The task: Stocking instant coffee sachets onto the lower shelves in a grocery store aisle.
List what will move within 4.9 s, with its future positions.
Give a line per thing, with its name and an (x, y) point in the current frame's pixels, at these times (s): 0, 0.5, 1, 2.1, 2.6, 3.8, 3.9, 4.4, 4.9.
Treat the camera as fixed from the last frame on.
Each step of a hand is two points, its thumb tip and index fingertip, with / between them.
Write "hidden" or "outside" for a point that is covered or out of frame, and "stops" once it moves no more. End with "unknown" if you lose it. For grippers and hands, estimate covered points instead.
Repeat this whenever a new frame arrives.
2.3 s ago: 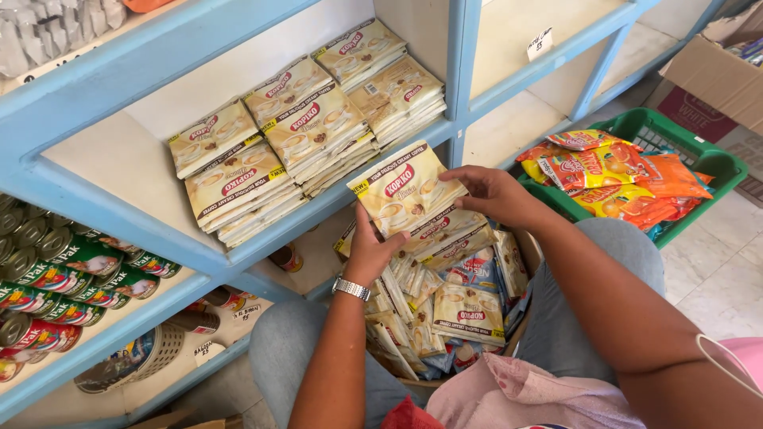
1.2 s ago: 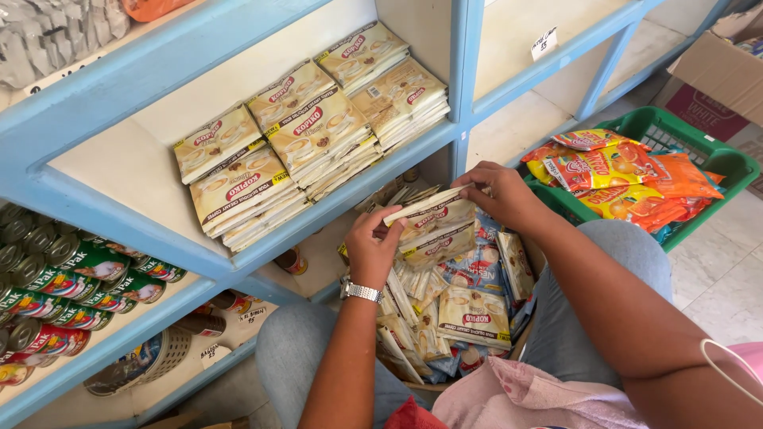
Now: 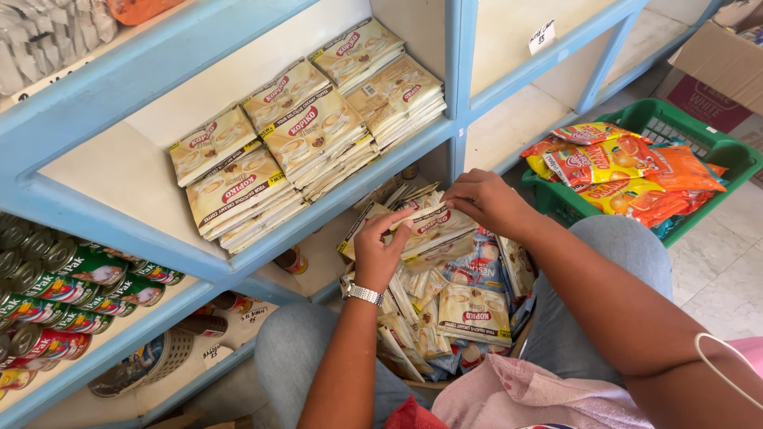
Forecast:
cream Kopiko coffee sachet strip: (429, 219) (428, 230) (430, 231) (456, 227) (435, 231) (423, 202) (423, 196) (401, 146) (389, 98)
left hand: (409, 222)/(406, 206) (410, 222)/(410, 214) (413, 222)/(410, 216) (424, 234)/(440, 239) (374, 208)/(423, 211) (401, 229)/(406, 210) (407, 237)/(399, 205) (387, 190)/(358, 158) (371, 125)/(343, 97)
right hand: (449, 205)/(446, 201) (442, 222)/(441, 212) (447, 215)/(444, 205) (484, 160)/(481, 165) (459, 222)/(457, 220) (464, 189)/(455, 172) (467, 182)/(457, 165) (457, 143)/(455, 126) (446, 119)/(439, 97)

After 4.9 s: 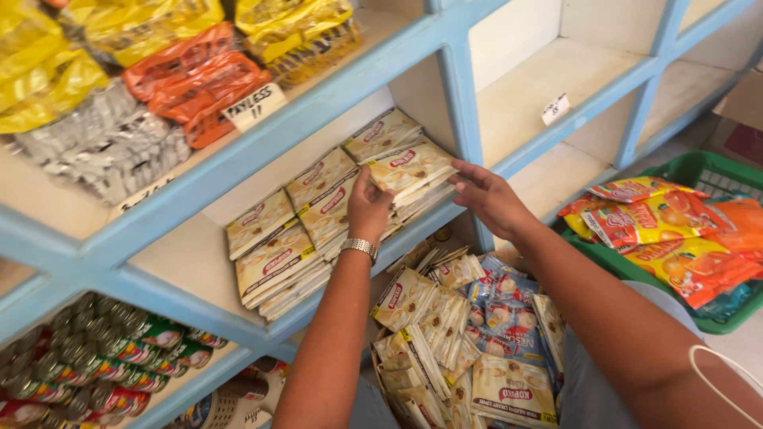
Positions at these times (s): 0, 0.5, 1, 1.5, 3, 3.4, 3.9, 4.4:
cream Kopiko coffee sachet strip: (409, 168) (416, 158) (418, 156) (410, 151) stops
cream Kopiko coffee sachet strip: (514, 391) (514, 391) (514, 391) (514, 391) (514, 391) (514, 391) (514, 391) (504, 362)
left hand: (393, 193)/(368, 169) (410, 184)/(394, 172) (416, 196)/(397, 180) (412, 194)/(418, 159) (414, 286)/(413, 272) (411, 285)/(409, 271) (412, 286)/(410, 271) (417, 290)/(414, 273)
right hand: (460, 187)/(454, 166) (454, 185)/(456, 159) (446, 200)/(453, 167) (451, 200)/(454, 168) (474, 314)/(432, 286) (466, 308)/(436, 302) (503, 336)/(498, 311) (511, 354)/(501, 342)

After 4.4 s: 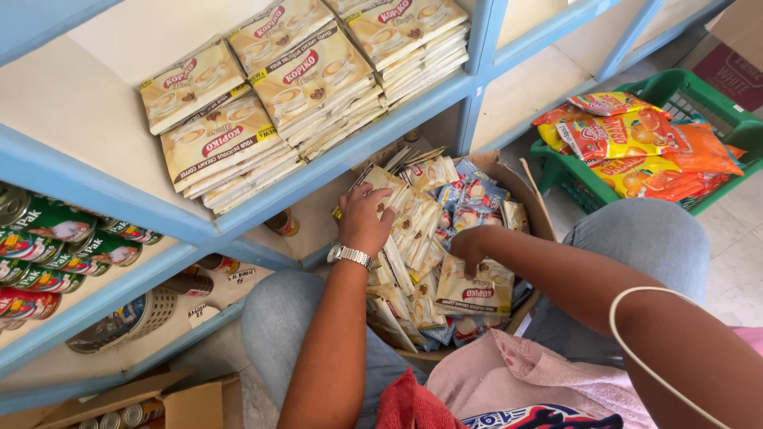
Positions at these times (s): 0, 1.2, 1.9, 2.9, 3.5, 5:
cream Kopiko coffee sachet strip: (475, 286) (477, 224) (433, 233) (492, 192) (465, 195) (446, 182)
left hand: (391, 210)/(390, 192) (425, 216)/(419, 211) (398, 193)/(398, 184) (413, 208)/(413, 186) (414, 205)/(413, 191) (403, 203)/(412, 206)
right hand: (473, 277)/(464, 267) (459, 207)/(444, 168) (458, 220)/(458, 216) (486, 154)/(475, 128) (475, 168)/(466, 151) (474, 167)/(470, 163)

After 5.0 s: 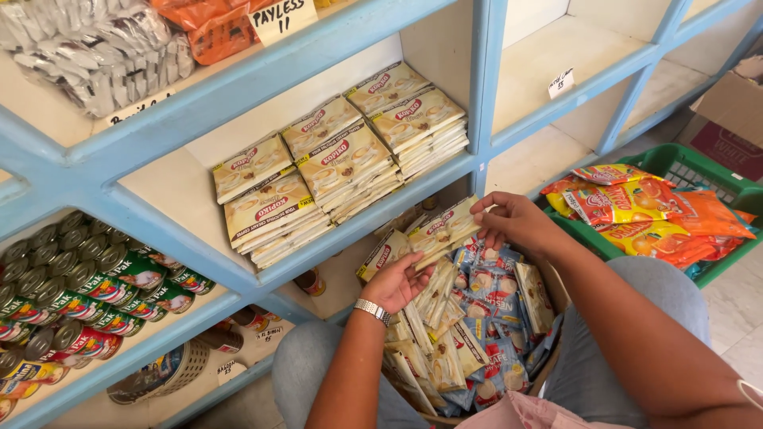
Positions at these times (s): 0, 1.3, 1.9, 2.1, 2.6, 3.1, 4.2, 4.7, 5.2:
cream Kopiko coffee sachet strip: (445, 230) (412, 119) (404, 100) (404, 95) (401, 93) (407, 86) (384, 93) stops
left hand: (417, 254)/(425, 257) (382, 150)/(376, 137) (387, 142)/(374, 127) (386, 136)/(375, 123) (382, 129)/(373, 120) (383, 129)/(374, 116) (383, 247)/(382, 236) (384, 241)/(382, 231) (389, 242)/(390, 231)
right hand: (477, 221)/(474, 217) (440, 140)/(442, 113) (433, 132)/(441, 110) (432, 126)/(436, 110) (432, 123)/(435, 111) (430, 129)/(431, 96) (486, 220)/(475, 211) (513, 260)/(492, 255) (513, 272)/(503, 267)

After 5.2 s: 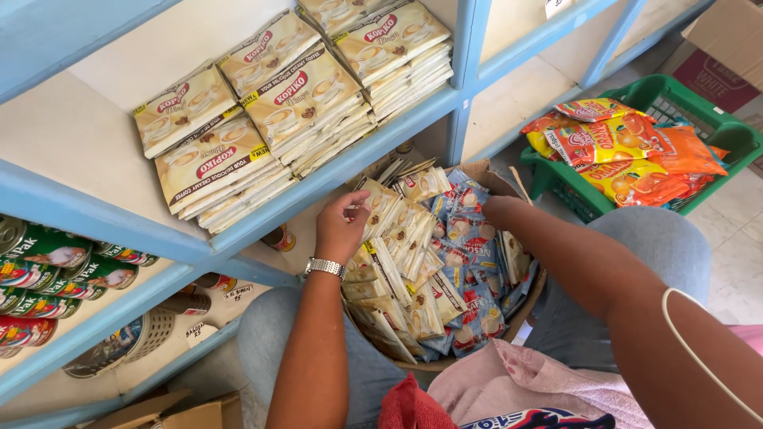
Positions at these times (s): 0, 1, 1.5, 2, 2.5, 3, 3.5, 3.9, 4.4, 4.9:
cream Kopiko coffee sachet strip: (513, 253) (444, 238) (432, 238) (418, 238) (405, 211) (441, 217) (440, 221) (436, 220) (411, 214) (400, 217)
left hand: (367, 206)/(367, 193) (423, 236)/(419, 215) (435, 243)/(435, 229) (406, 209)/(406, 208) (359, 188)/(367, 185) (384, 197)/(387, 185) (389, 202)/(388, 197) (393, 206)/(386, 190) (388, 201)/(383, 195) (358, 187)/(367, 183)
right hand: (499, 228)/(488, 223) (457, 207)/(455, 209) (447, 205)/(445, 201) (443, 216)/(434, 195) (439, 208)/(442, 199) (451, 173)/(439, 169) (459, 177)/(450, 168) (462, 172)/(452, 169) (447, 186)/(443, 176) (434, 202)/(424, 193)

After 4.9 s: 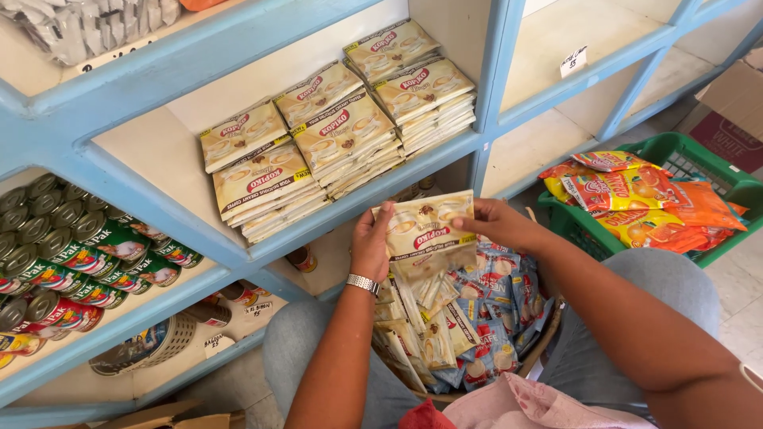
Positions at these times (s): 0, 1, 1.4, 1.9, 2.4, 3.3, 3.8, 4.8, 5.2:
cream Kopiko coffee sachet strip: (429, 230) (466, 192) (449, 203) (461, 197) (443, 217) (431, 189) (406, 167) (276, 169) (269, 177)
left hand: (385, 208)/(393, 205) (421, 233)/(427, 214) (415, 222)/(429, 210) (423, 239)/(427, 210) (375, 202)/(426, 207) (413, 225)/(396, 183) (391, 212)/(368, 175) (269, 213)/(252, 215) (293, 210)/(260, 198)
right hand: (455, 227)/(446, 218) (507, 159)/(497, 152) (481, 194)/(472, 188) (498, 174)/(485, 169) (488, 226)/(462, 213) (480, 201)/(470, 169) (462, 188)/(457, 158) (327, 175)/(323, 158) (315, 197)/(298, 168)

